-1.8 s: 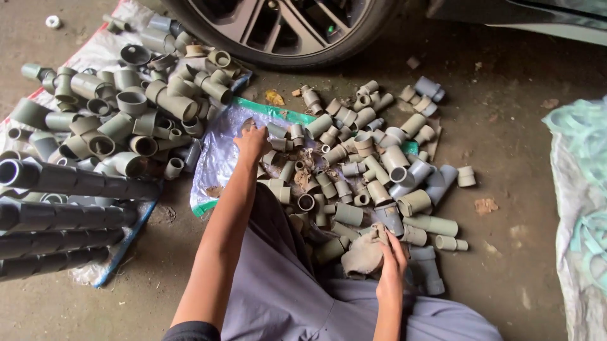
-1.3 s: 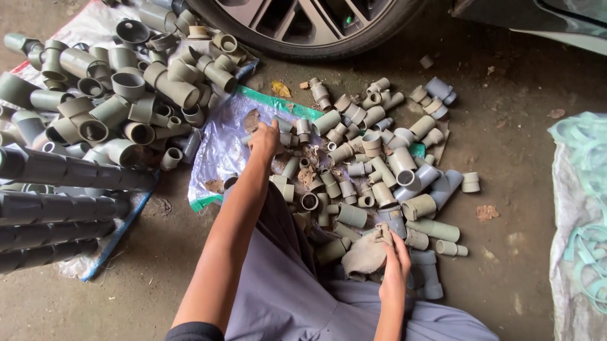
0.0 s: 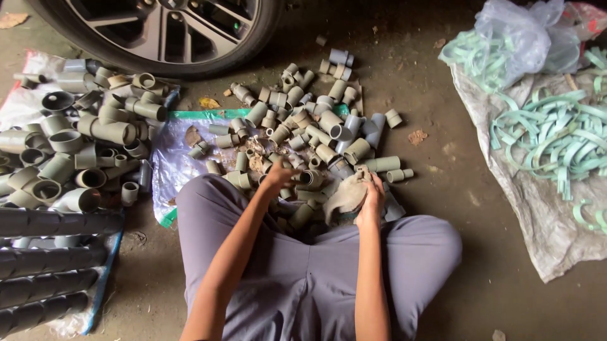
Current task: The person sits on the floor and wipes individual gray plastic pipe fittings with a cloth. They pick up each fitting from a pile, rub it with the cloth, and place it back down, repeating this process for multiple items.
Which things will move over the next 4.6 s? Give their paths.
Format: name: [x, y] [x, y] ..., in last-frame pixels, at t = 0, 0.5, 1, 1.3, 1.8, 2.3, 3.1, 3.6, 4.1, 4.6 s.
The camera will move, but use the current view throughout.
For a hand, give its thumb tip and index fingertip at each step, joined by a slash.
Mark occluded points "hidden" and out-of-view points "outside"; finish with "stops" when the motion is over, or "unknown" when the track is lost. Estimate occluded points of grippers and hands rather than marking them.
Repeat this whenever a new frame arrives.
beige wiping cloth: [347, 196] [353, 195] [364, 200] [360, 199] [362, 201] [352, 199] [340, 178] [339, 183] [341, 188] [342, 191]
gray plastic pipe reducer fitting: [303, 177] [321, 179] [327, 177] [327, 177] [332, 155] [289, 140] [310, 153] [323, 167] [313, 159] [307, 153]
left hand: [305, 171]/[294, 159] [316, 194]/[324, 174] [324, 190]/[327, 165] [322, 190]/[326, 163] [332, 166]/[321, 141] [285, 144]/[294, 142] [304, 152]/[307, 155] [330, 175]/[321, 163] [322, 166]/[311, 155] [315, 158]/[308, 151]
right hand: [363, 179]/[367, 170] [372, 181]/[378, 171] [380, 189]/[387, 177] [378, 190]/[383, 178] [377, 189]/[383, 176] [364, 187]/[367, 175] [345, 176]/[351, 160] [333, 176]/[345, 160] [339, 178]/[354, 166] [348, 172]/[363, 163]

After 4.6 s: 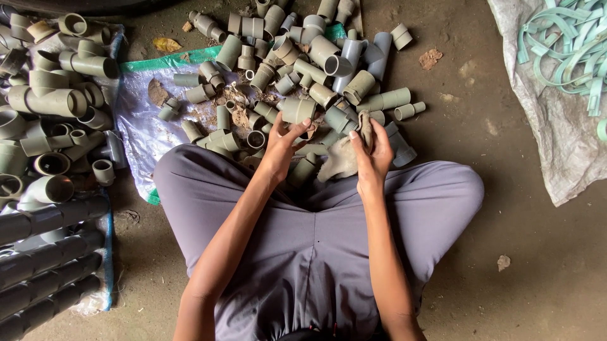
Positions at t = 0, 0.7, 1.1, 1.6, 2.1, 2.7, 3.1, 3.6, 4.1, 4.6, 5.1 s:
beige wiping cloth: [345, 153] [339, 145] [342, 143] [296, 162] [284, 149] [288, 173] [315, 166] [321, 159] [337, 163] [311, 156] [322, 144]
gray plastic pipe reducer fitting: [298, 111] [308, 116] [318, 121] [275, 125] [237, 130] [232, 132] [266, 135] [281, 133] [310, 149] [302, 143] [321, 139]
left hand: [309, 119]/[299, 107] [317, 124]/[302, 103] [323, 136]/[313, 103] [283, 139]/[255, 100] [261, 136]/[229, 110] [239, 134]/[225, 106] [254, 136]/[263, 114] [296, 152]/[274, 115] [321, 171]/[311, 128] [314, 164]/[302, 112] [309, 154]/[307, 107]
right hand: [351, 131]/[368, 116] [348, 135]/[365, 108] [347, 149]/[359, 136] [313, 144]/[318, 118] [335, 147]/[341, 130] [329, 155]/[318, 155] [355, 153]/[352, 160] [361, 138]/[341, 124] [361, 157]/[337, 129] [334, 144]/[318, 138] [309, 151]/[330, 116]

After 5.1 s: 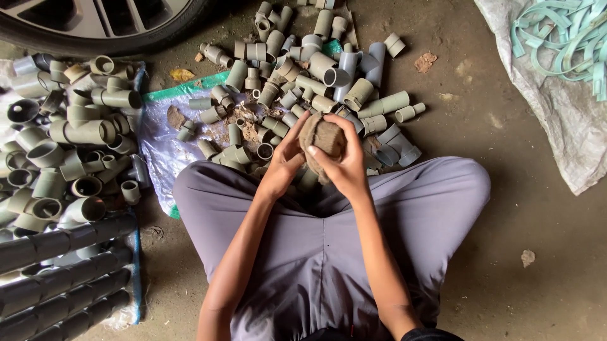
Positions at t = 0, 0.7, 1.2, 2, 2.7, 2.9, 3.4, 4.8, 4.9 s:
beige wiping cloth: [322, 142] [330, 141] [332, 142] [317, 165] [311, 169] [318, 176] [316, 165] [322, 173] [319, 166]
gray plastic pipe reducer fitting: [321, 138] [340, 137] hidden hidden hidden hidden hidden hidden hidden
left hand: [312, 154]/[306, 111] [307, 156]/[305, 141] [332, 167]/[341, 148] [310, 145]/[309, 146] [316, 151]/[309, 146] [322, 157]/[311, 146] [305, 149]/[311, 145] [313, 149]/[316, 145] [310, 144]/[316, 142]
right hand: [310, 148]/[327, 116] [326, 151]/[349, 119] [335, 136]/[336, 126] [325, 136]/[317, 146] [321, 138]/[306, 141] [324, 133]/[308, 143] [329, 142]/[317, 149] stops

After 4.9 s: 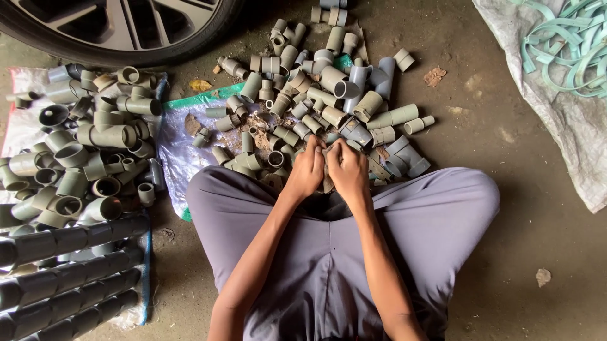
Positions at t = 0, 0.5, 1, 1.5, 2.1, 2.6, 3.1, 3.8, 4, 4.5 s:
beige wiping cloth: [326, 170] [316, 160] [321, 172] [313, 163] [324, 167] [316, 160] [316, 154] [335, 165] [329, 161] [319, 157]
left hand: [318, 150]/[325, 147] [303, 140]/[313, 144] [317, 150]/[313, 155] [302, 140]/[305, 150] [299, 144]/[307, 150] [296, 138]/[306, 143] [294, 133]/[304, 134] [343, 168]/[338, 144] [333, 157]/[329, 144] [322, 146]/[316, 132]
right hand: [337, 145]/[328, 156] [311, 155]/[314, 139] [326, 139]/[322, 146] [317, 150]/[314, 138] [328, 143]/[326, 139] [309, 153]/[313, 135] [309, 150]/[322, 134] [344, 138]/[338, 145] [336, 140]/[332, 144] [328, 145]/[329, 142]

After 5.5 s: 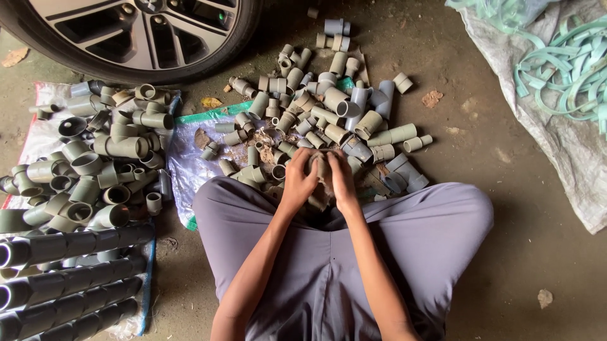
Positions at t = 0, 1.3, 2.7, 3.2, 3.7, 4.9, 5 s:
beige wiping cloth: [322, 174] [322, 169] [313, 165] [335, 167] [323, 164] [342, 160] [344, 160]
left hand: [316, 159]/[322, 154] [318, 155]/[317, 140] [305, 150]/[306, 143] [330, 166]/[333, 151] [317, 156]/[310, 146] [337, 167]/[339, 149] [338, 168]/[341, 152]
right hand: [333, 151]/[329, 156] [325, 153]/[326, 140] [318, 157]/[319, 146] [342, 148]/[338, 151] [323, 154]/[328, 141] [350, 146]/[348, 145] [352, 145]/[349, 145]

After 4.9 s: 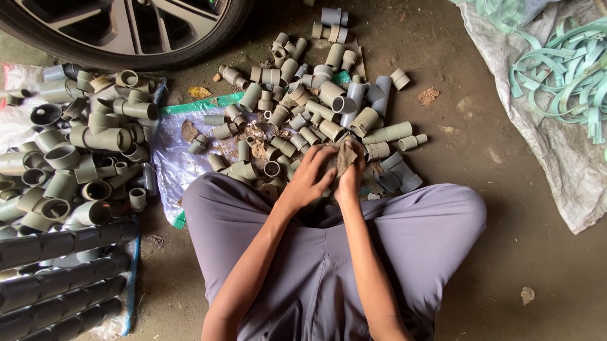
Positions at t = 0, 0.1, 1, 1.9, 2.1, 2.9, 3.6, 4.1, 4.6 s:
beige wiping cloth: [340, 161] [343, 161] [325, 158] [324, 166] [312, 162] [322, 163] [352, 178] [340, 176] [328, 177]
left hand: [336, 169]/[338, 150] [337, 169]/[340, 153] [316, 153]/[318, 139] [316, 157]/[317, 147] [303, 155]/[302, 139] [312, 152]/[314, 141] [348, 183]/[349, 160] [337, 169]/[327, 161] [320, 150]/[318, 153]
right hand: [348, 145]/[347, 145] [350, 144]/[347, 145] [336, 161]/[337, 143] [337, 148]/[331, 149] [319, 154]/[319, 142] [323, 157]/[327, 144] [349, 160]/[346, 154] [348, 152]/[347, 146] [332, 153]/[336, 146]

